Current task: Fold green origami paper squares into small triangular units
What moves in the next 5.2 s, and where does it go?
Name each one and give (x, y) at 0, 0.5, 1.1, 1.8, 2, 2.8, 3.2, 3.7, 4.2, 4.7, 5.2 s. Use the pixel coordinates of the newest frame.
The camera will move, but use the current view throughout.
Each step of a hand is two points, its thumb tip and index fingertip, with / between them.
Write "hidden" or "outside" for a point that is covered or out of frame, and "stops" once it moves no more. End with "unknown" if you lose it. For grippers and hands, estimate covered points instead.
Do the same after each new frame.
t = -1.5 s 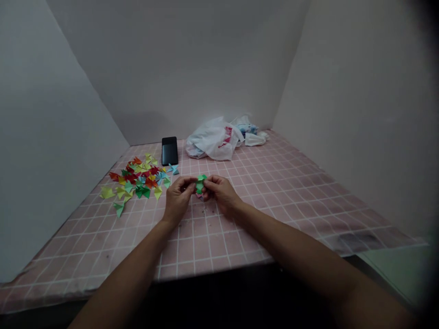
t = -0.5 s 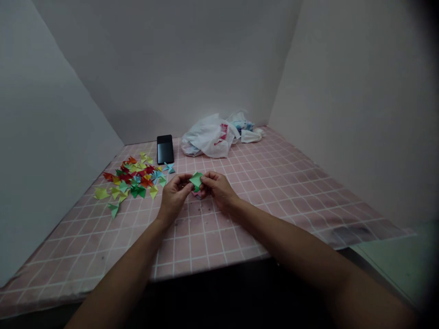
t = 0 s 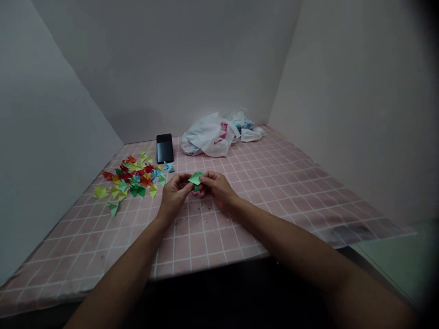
right hand: (197, 177)/(200, 183) (193, 182)/(195, 172) (193, 181)/(195, 181) (197, 175)/(199, 179) (195, 176)/(199, 182) (197, 180)/(198, 182) stops

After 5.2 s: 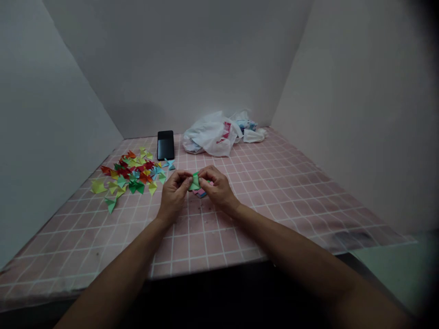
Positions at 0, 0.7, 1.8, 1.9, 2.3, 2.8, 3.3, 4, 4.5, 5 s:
left hand: (194, 178)/(192, 177) (195, 178)/(191, 179) (197, 181)/(195, 184) (198, 181)/(196, 185) (196, 180)/(194, 184) (195, 180)/(193, 185) (196, 180)/(195, 185) (199, 183)/(197, 188) (196, 179)/(193, 186) (197, 179)/(193, 183)

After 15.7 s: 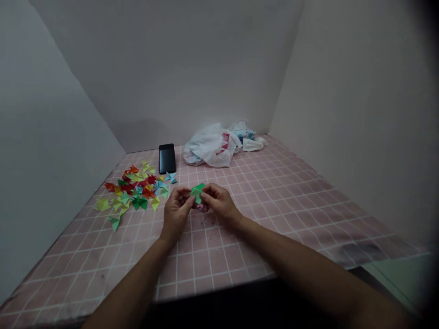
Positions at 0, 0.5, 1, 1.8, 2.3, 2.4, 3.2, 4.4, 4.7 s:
left hand: (198, 196)/(190, 193) (197, 195)/(195, 198) (197, 197)/(194, 197) (198, 197)/(195, 201) (197, 197)/(192, 199) stops

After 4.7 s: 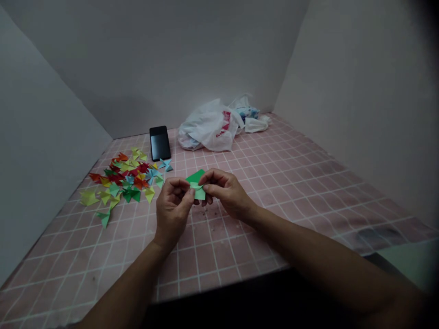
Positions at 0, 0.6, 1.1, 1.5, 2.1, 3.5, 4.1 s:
left hand: (195, 190)/(188, 187) (195, 189)/(189, 188) (195, 189)/(189, 189) (198, 191)/(191, 187) (196, 188)/(197, 197) stops
right hand: (201, 188)/(202, 185) (200, 181)/(206, 193) (199, 181)/(206, 195) (197, 186)/(204, 195) (199, 186)/(207, 195) (197, 187)/(204, 196) (200, 180)/(206, 192)

